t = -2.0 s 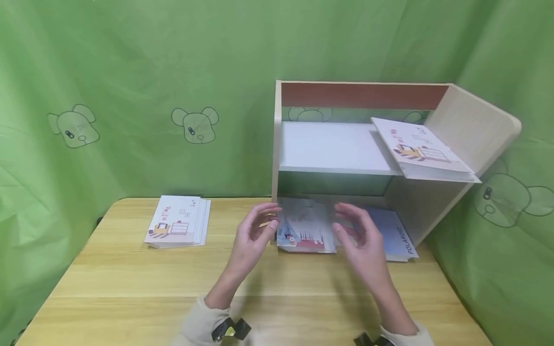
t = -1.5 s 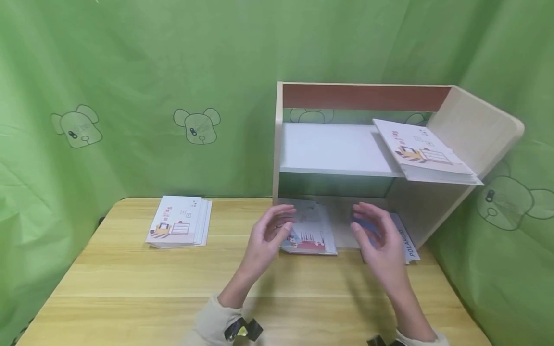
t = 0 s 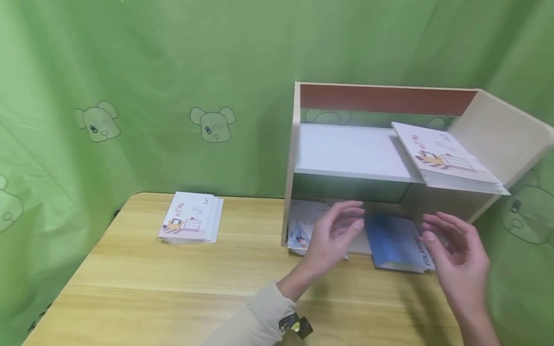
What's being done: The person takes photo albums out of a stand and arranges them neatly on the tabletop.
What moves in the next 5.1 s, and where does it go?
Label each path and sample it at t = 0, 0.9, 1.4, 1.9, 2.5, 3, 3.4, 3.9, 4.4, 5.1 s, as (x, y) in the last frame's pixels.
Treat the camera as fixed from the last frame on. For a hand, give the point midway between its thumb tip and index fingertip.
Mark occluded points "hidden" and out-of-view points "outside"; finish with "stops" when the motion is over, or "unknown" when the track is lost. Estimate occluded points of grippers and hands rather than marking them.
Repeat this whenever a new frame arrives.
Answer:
white photo album with a living-room illustration: (445, 156) (445, 156) (445, 156) (445, 156) (445, 156) (442, 154) (443, 155) (441, 157) (442, 157) (438, 165)
left hand: (374, 213) (396, 200) (406, 187) (414, 178) (424, 167) (434, 163) (437, 161) (435, 166) (432, 178) (424, 200)
right hand: (443, 226) (476, 217) (490, 209) (501, 200) (507, 192) (505, 183) (505, 180) (503, 183) (498, 194) (489, 201)

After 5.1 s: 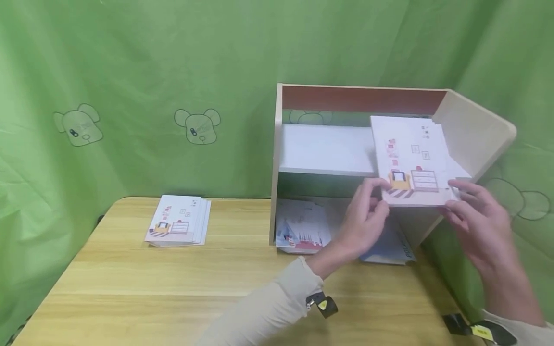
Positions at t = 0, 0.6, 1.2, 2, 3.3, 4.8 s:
white photo album with a living-room illustration: (413, 161) (410, 172) (408, 177) (405, 178) (394, 171) (352, 169)
left hand: (400, 194) (394, 198) (390, 201) (381, 201) (363, 199) (322, 199)
right hand: (460, 193) (450, 200) (448, 202) (443, 205) (431, 200) (391, 197)

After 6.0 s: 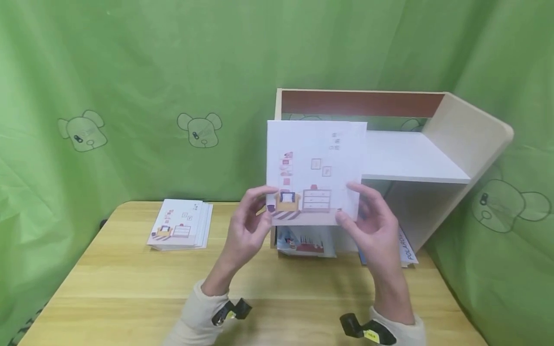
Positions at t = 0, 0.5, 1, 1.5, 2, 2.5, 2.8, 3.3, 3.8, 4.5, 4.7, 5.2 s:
white photo album with a living-room illustration: (315, 173) (304, 173) (290, 173) (276, 172) (263, 172) (250, 171) (242, 170) (233, 169) (230, 169) (227, 169) stops
left hand: (286, 204) (275, 204) (263, 203) (248, 202) (235, 201) (223, 200) (216, 199) (207, 197) (206, 196) stops
right hand: (357, 200) (346, 200) (333, 199) (318, 199) (305, 199) (294, 198) (287, 197) (277, 196) (273, 194) (268, 194) stops

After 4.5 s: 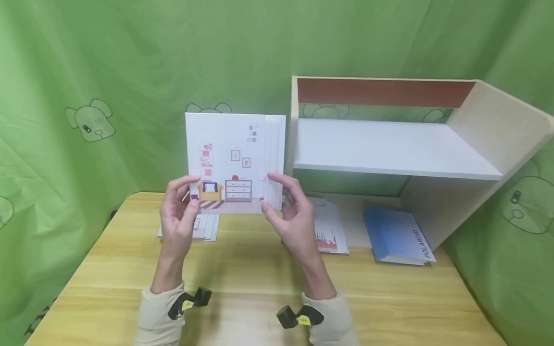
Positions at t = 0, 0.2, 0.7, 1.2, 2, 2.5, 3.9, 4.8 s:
white photo album with a living-room illustration: (236, 163) (236, 163) (235, 164) (236, 165) (236, 167) (236, 168) (235, 175) (233, 180)
right hand: (280, 190) (280, 190) (277, 189) (277, 190) (277, 189) (276, 189) (272, 194) (270, 197)

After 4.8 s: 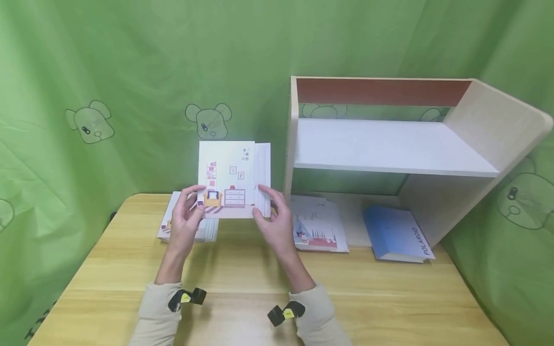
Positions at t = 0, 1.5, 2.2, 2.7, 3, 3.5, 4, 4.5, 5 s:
white photo album with a living-room illustration: (234, 180) (236, 186) (235, 188) (236, 191) (237, 194) (239, 197) (239, 199) (240, 203) (240, 206)
left hand: (218, 197) (222, 201) (223, 203) (224, 205) (226, 206) (228, 209) (228, 211) (230, 213) (231, 215)
right hand: (270, 197) (269, 201) (268, 203) (270, 204) (271, 206) (271, 207) (271, 210) stops

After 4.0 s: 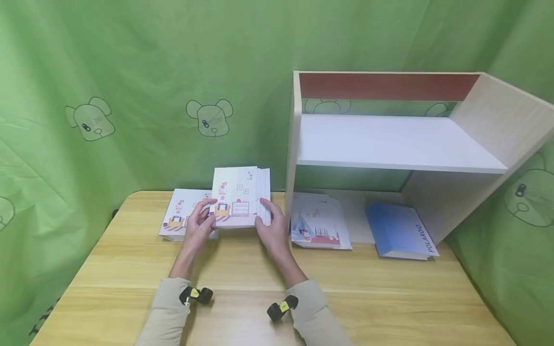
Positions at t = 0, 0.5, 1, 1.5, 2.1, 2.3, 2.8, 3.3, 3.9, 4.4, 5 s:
white photo album with a living-room illustration: (241, 197) (242, 200) (242, 203) (242, 206) (243, 209) stops
left hand: (230, 208) (232, 211) (233, 212) (234, 214) (235, 216) (236, 217) (237, 219) (239, 220) (240, 220) (239, 219) (235, 218)
right hand: (273, 207) (274, 209) (274, 210) (274, 213) (274, 215) (275, 216) (275, 217) (275, 218) (275, 220) (276, 221) (273, 225)

